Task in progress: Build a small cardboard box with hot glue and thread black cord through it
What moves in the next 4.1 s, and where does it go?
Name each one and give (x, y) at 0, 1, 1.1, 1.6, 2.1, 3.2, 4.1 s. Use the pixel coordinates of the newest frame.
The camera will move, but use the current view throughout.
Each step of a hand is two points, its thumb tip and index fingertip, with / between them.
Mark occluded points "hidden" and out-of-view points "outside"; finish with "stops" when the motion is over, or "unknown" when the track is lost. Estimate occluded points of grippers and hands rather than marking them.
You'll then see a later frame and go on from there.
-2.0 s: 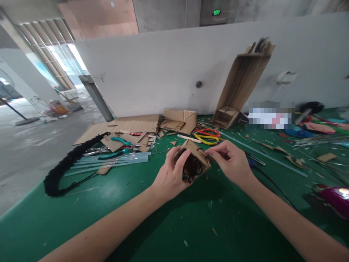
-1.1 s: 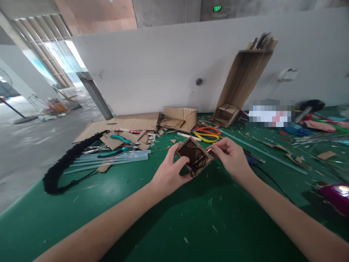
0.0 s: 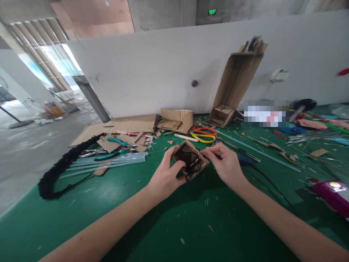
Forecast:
small cardboard box: (190, 160) (192, 161) (193, 161) (191, 157) (199, 149) (205, 143) (201, 147)
thin black cord: (193, 167) (195, 170) (195, 169) (190, 167) (172, 147) (158, 167) (160, 168)
left hand: (186, 173)/(186, 167) (187, 175)/(188, 169) (187, 176)/(188, 169) (192, 176)/(191, 165) (153, 128)/(153, 136) (185, 161)/(186, 165) (187, 160)/(185, 166)
right hand: (204, 151)/(207, 153) (205, 145)/(192, 140) (203, 146)/(192, 140) (203, 149)/(200, 135) (208, 143)/(206, 136) (222, 140)/(214, 134) (216, 144)/(201, 140)

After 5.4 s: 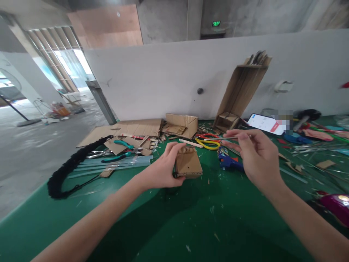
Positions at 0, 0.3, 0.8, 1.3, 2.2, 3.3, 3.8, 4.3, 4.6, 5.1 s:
small cardboard box: (189, 163) (191, 170) (191, 174) (191, 176) (190, 176) (190, 175) (190, 176) (192, 177) (192, 166) (197, 176)
thin black cord: (175, 172) (150, 175) stops
pointed metal rod: (221, 138) (205, 152) hidden hidden hidden hidden hidden hidden (210, 145) (197, 161)
left hand: (183, 178)/(188, 145) (195, 183)/(189, 152) (196, 180)/(194, 157) (196, 181)/(193, 160) (195, 180)/(194, 163) (196, 180)/(193, 159) (194, 179)/(194, 164) (197, 181)/(196, 160) (197, 186)/(188, 144) (201, 196)/(195, 154)
right hand: (241, 134)/(234, 137) (218, 124)/(216, 139) (190, 139)/(200, 156) (186, 141)/(196, 156) (184, 145)/(195, 156) (186, 149)/(198, 159) (182, 150)/(195, 158) (182, 151)/(199, 160) (231, 109)/(238, 133) (197, 134)/(212, 150)

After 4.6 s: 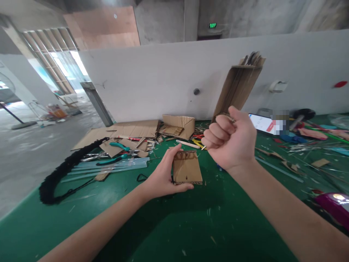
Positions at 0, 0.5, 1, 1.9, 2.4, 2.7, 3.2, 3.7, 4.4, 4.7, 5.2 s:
small cardboard box: (187, 168) (191, 179) (193, 185) (192, 185) (192, 184) (182, 160) (180, 145) (179, 139) (175, 146) (182, 146) (187, 149)
thin black cord: (142, 178) (142, 178) (142, 178) (142, 178) (142, 178) (142, 178) (167, 182) (170, 170) (183, 140) (189, 136) (190, 137)
pointed metal rod: (204, 147) (191, 164) (192, 167) (191, 168) (192, 165) (188, 140) hidden hidden hidden hidden hidden
left hand: (191, 188)/(183, 146) (196, 199)/(189, 156) (199, 201)/(193, 165) (198, 199)/(193, 164) (198, 199)/(191, 164) (187, 180)/(174, 144) (176, 163)/(167, 137) (173, 157)/(168, 136) (169, 152)/(167, 146) (176, 157)/(174, 151) (181, 162)/(176, 148)
right hand: (224, 110)/(231, 134) (191, 135)/(206, 152) (187, 137)/(200, 150) (188, 138)/(203, 151) (195, 134)/(206, 150) (198, 125)/(202, 137) (190, 132)/(189, 134) (190, 133)/(183, 124) (189, 144)/(178, 129) (193, 135)/(189, 126) (193, 135)/(191, 129)

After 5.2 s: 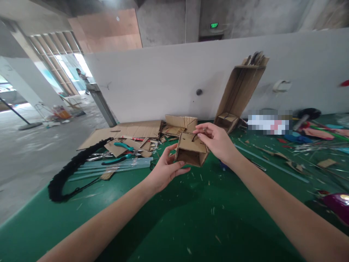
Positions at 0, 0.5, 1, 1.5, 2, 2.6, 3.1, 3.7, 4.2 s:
small cardboard box: (192, 149) (204, 185) stops
thin black cord: (195, 137) (160, 167) (174, 172) (174, 172) (174, 172) (174, 172) (171, 171) (173, 176) (173, 180)
thin metal wire: (163, 157) (163, 157) (163, 157) (167, 155) (178, 151) (183, 147) (196, 135) (185, 146) (184, 146)
left hand: (186, 162)/(181, 147) (188, 207)/(196, 165) (162, 156)/(162, 159) (165, 153)/(164, 154) (173, 153)/(174, 155) (182, 151)/(178, 156) (171, 155)/(161, 161) (181, 154)/(183, 156) (182, 154)/(185, 155)
right hand: (198, 135)/(195, 129) (197, 152)/(191, 148) (194, 155)/(188, 155) (190, 153)/(186, 150) (186, 151)/(184, 153) (186, 139)/(185, 141) (199, 125)/(200, 128) (185, 138)/(182, 138) (184, 135)/(183, 136)

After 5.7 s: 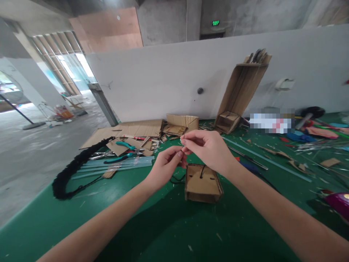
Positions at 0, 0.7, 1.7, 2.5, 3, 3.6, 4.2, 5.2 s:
thin metal wire: (183, 147) (180, 144) (187, 153) (195, 153) stops
blue hot glue gun: (247, 165) (247, 165) (239, 154) (230, 157) stops
left hand: (185, 152)/(188, 153) (177, 149)/(177, 153) (172, 162)/(181, 154) (178, 162)/(188, 154) stops
right hand: (183, 141)/(180, 143) (182, 142)/(181, 146) (236, 155)/(240, 159) (226, 154)/(221, 168) stops

